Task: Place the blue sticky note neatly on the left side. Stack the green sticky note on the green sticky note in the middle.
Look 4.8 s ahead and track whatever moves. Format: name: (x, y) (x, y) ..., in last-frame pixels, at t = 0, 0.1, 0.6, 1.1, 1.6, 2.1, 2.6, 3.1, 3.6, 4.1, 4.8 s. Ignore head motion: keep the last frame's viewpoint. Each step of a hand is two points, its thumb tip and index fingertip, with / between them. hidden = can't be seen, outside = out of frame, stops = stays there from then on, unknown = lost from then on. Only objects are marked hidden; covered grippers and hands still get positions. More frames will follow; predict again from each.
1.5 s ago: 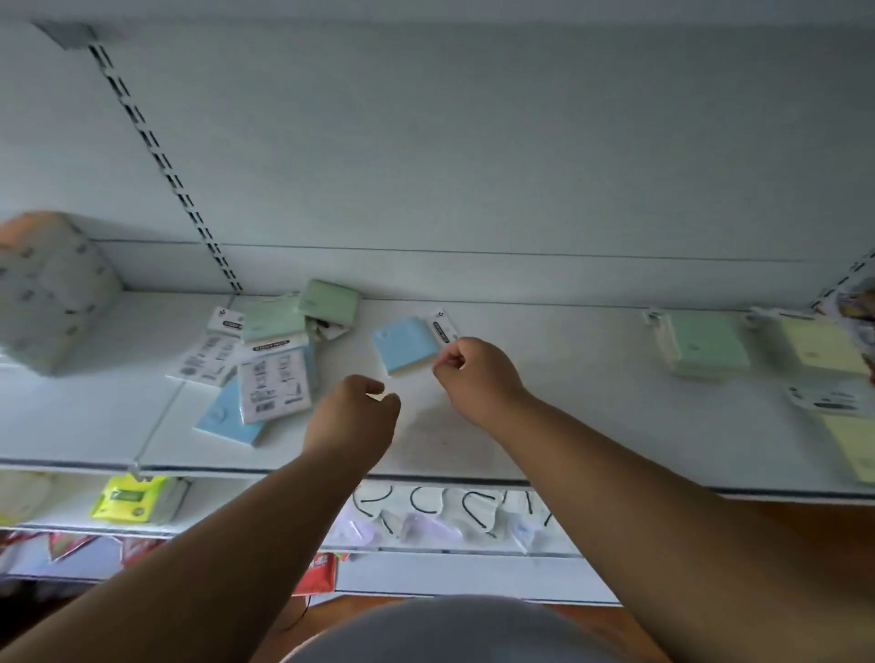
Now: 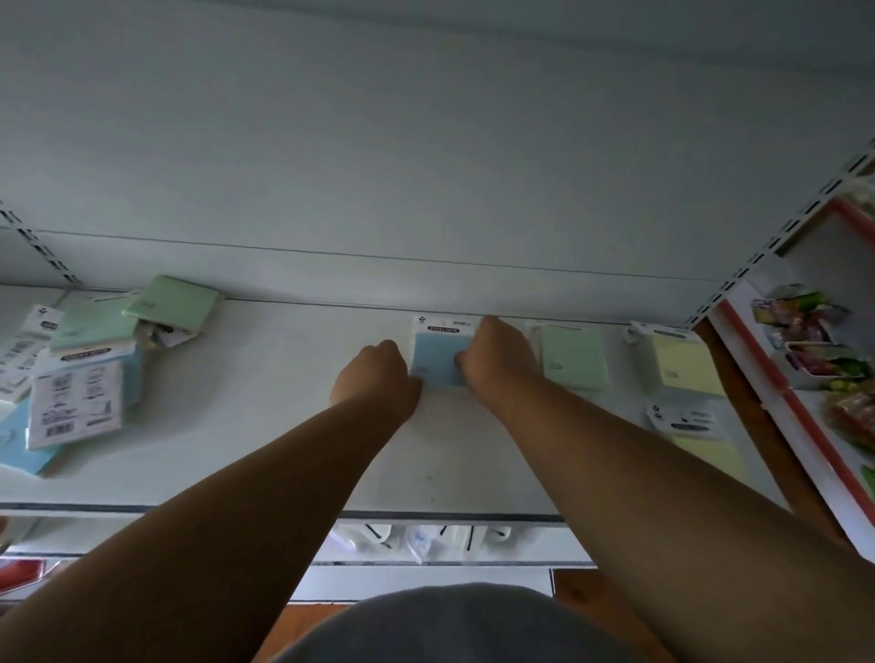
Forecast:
green sticky note pack: (174, 303) (174, 303) (174, 300) (184, 314) (320, 379) (567, 463) (571, 458) (580, 462) stops
green sticky note pack: (97, 321) (97, 321) (97, 321) (97, 321) (97, 321) (97, 321) (97, 321) (97, 321) (104, 314) (134, 294) (173, 303)
left hand: (414, 372)/(396, 369) (402, 374)/(386, 372) (167, 318)/(152, 294) (122, 311)/(120, 321) (268, 412)/(270, 387) (523, 494)/(548, 465) (551, 493)/(557, 459) (287, 439)/(292, 411) (35, 372)/(51, 351) (53, 315)/(79, 323) (67, 332)/(64, 323)
right hand: (470, 351)/(481, 339) (452, 349)/(464, 340) (221, 328)/(226, 339) (198, 313)/(195, 321) (332, 366)/(341, 361) (587, 448)/(605, 441) (590, 438)/(611, 422) (323, 377)/(338, 362) (88, 305)/(102, 297) (103, 309)/(105, 306) (133, 325)/(129, 332)

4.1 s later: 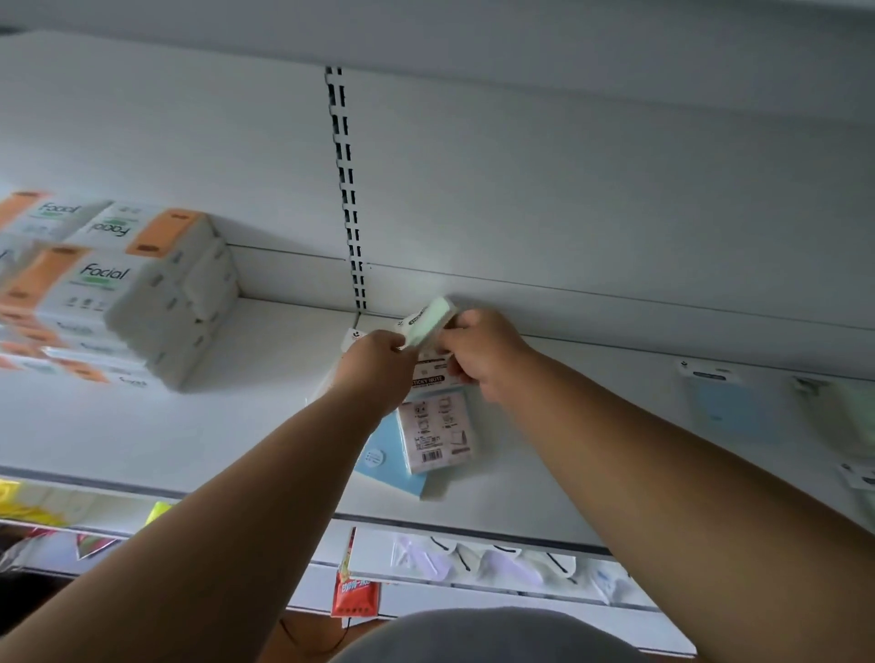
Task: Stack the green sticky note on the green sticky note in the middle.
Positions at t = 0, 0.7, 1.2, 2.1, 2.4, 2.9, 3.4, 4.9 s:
green sticky note pack: (428, 324) (498, 339) (745, 460) (866, 518) outside outside outside hidden
green sticky note pack: (436, 428) (436, 428) (436, 428) (436, 428) (436, 428) (445, 428) (426, 398) outside
left hand: (409, 345)/(414, 352) (457, 366)/(451, 357) (731, 498)/(728, 489) outside (822, 525)/(797, 496) (461, 467)/(442, 429) (420, 425)/(418, 408) outside
right hand: (444, 341)/(439, 338) (519, 364)/(521, 371) (817, 453)/(863, 472) outside (860, 479)/(871, 472) (495, 427)/(491, 443) (476, 402)/(475, 416) outside

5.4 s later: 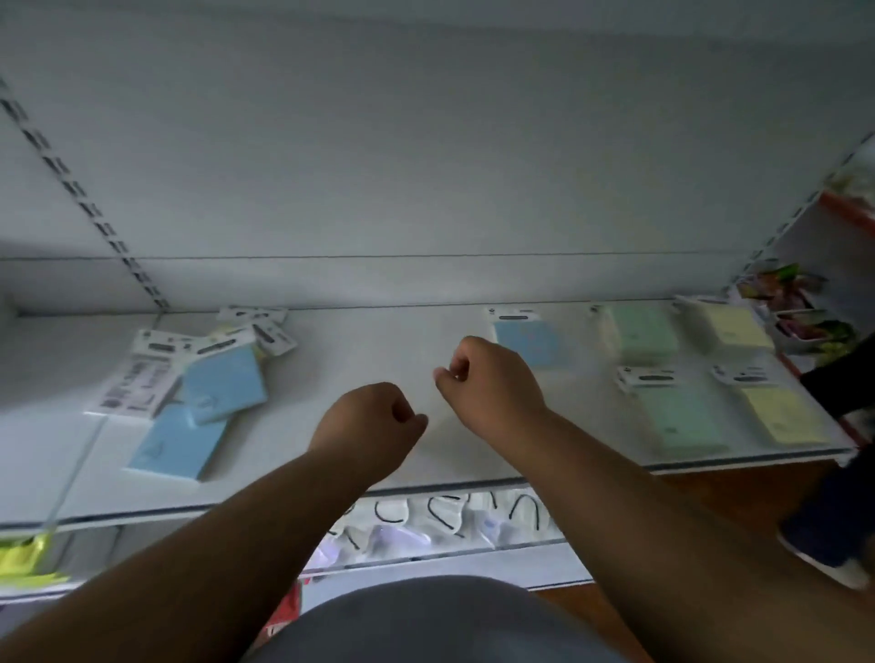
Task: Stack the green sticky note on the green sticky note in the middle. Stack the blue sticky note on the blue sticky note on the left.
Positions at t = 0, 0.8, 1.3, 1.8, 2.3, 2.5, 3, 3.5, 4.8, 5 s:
blue sticky note pack: (223, 377) (258, 366) (491, 349) (529, 340) stops
yellow sticky note pack: (235, 332) (235, 332) (235, 332) (235, 332) (235, 332) (238, 347) (231, 346) (448, 356) (760, 412) (792, 406)
left hand: (424, 412)/(404, 426) (238, 393)/(227, 369) (464, 361)/(454, 339) (506, 348)/(495, 331) (332, 346)/(321, 334) (215, 368)/(205, 347) (185, 371)/(194, 350) (411, 373)/(412, 379) (784, 416)/(755, 388) (698, 407)/(674, 376)
right hand: (437, 366)/(455, 371) (286, 366)/(287, 377) (504, 337)/(517, 348) (540, 326)/(557, 323) (360, 339)/(376, 345) (270, 352)/(281, 341) (247, 333)/(244, 328) (461, 325)/(473, 338) (789, 364)/(801, 374) (724, 348)/(734, 361)

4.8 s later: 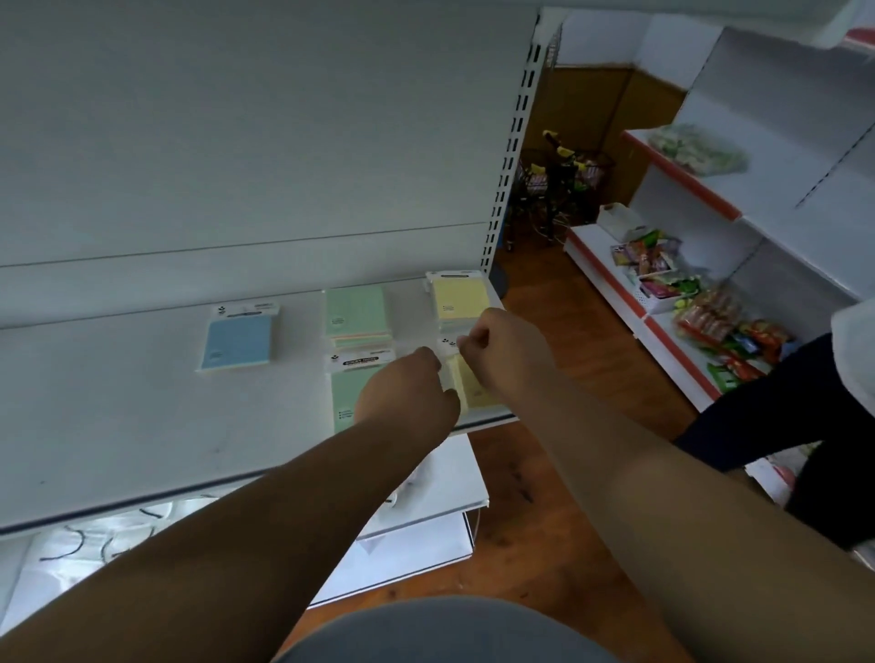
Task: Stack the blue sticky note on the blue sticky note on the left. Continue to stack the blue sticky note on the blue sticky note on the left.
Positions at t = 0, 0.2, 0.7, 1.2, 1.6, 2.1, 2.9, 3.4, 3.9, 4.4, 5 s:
yellow sticky note pack: (473, 381) (501, 372) stops
blue sticky note pack: outside outside outside outside outside (207, 429) (252, 422) (252, 422) (252, 422) hidden hidden
blue sticky note pack: outside outside outside outside outside outside outside outside outside (117, 417) (220, 432)
left hand: (446, 385)/(434, 360) (346, 389)/(339, 359) outside outside outside (147, 473)/(166, 429) (67, 449)/(71, 417) outside outside (54, 449)/(47, 438) (176, 454)/(155, 452)
right hand: (460, 333)/(476, 341) (368, 325)/(382, 337) outside outside outside (204, 401)/(216, 400) (89, 395)/(102, 383) outside outside (119, 392)/(136, 402) (241, 401)/(261, 404)

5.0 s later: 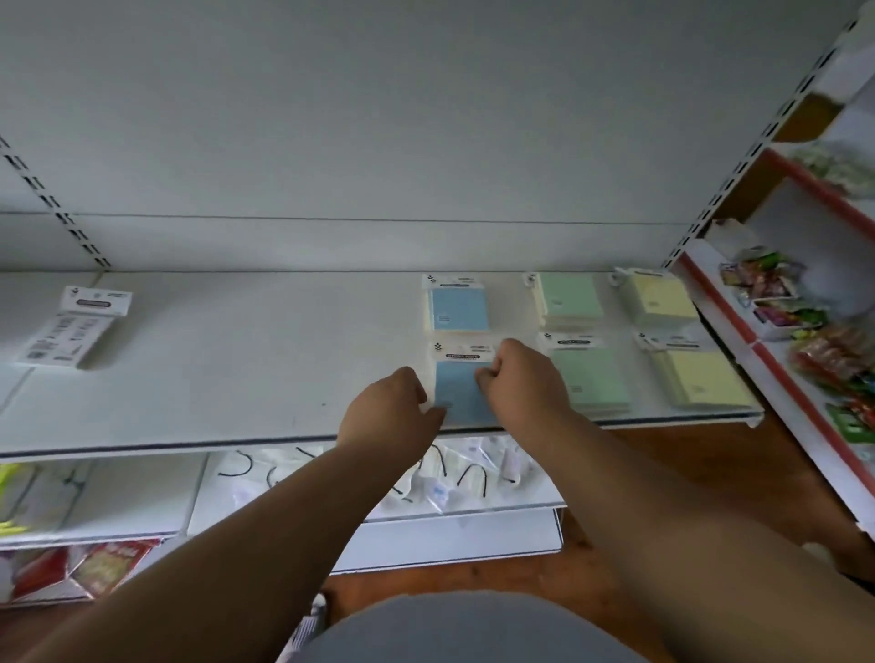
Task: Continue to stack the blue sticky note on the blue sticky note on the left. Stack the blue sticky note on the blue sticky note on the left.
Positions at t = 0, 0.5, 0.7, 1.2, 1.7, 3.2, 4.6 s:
blue sticky note pack: (458, 305) (458, 305) (458, 305) (458, 305) (458, 305) (458, 305) (257, 322)
green sticky note pack: (68, 335) (68, 335) (68, 335) (73, 307) (228, 335) hidden (609, 380)
left hand: (439, 400)/(419, 395) (254, 368)/(253, 364) (138, 369)/(134, 358) (42, 330)/(41, 333) (164, 344)/(174, 351) (517, 372)/(508, 359) (228, 336)/(221, 319)
right hand: (484, 362)/(499, 368) (292, 332)/(311, 343) (185, 330)/(206, 342) (115, 325)/(116, 333) (225, 316)/(233, 321) (545, 334)/(557, 338) (279, 317)/(281, 300)

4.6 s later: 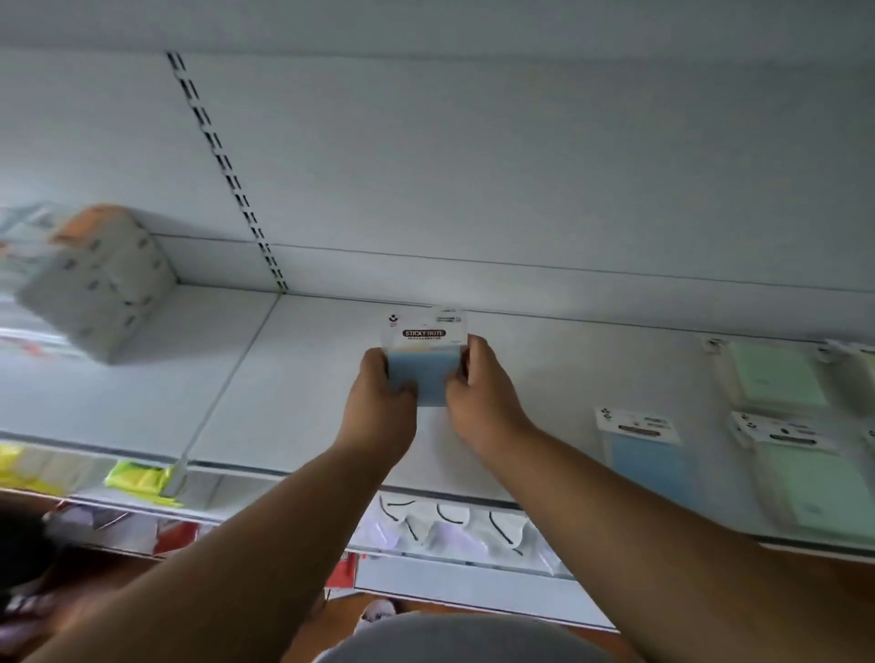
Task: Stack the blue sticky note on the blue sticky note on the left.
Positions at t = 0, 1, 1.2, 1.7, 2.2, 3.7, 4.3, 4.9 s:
blue sticky note pack: (424, 365) (367, 350) (370, 351) (368, 337) (368, 328) stops
left hand: (403, 381)/(398, 363) (334, 373)/(343, 334) (324, 366)/(336, 346) (331, 338)/(336, 319) (328, 328)/(334, 340) (333, 349)/(330, 343) (319, 359)/(314, 357) (547, 448)/(544, 443)
right hand: (454, 367)/(453, 348) (377, 358)/(390, 332) (379, 360)/(388, 337) (382, 334)/(395, 324) (390, 323)/(394, 339) (381, 353)/(402, 351) (395, 369)/(414, 362) (599, 439)/(608, 429)

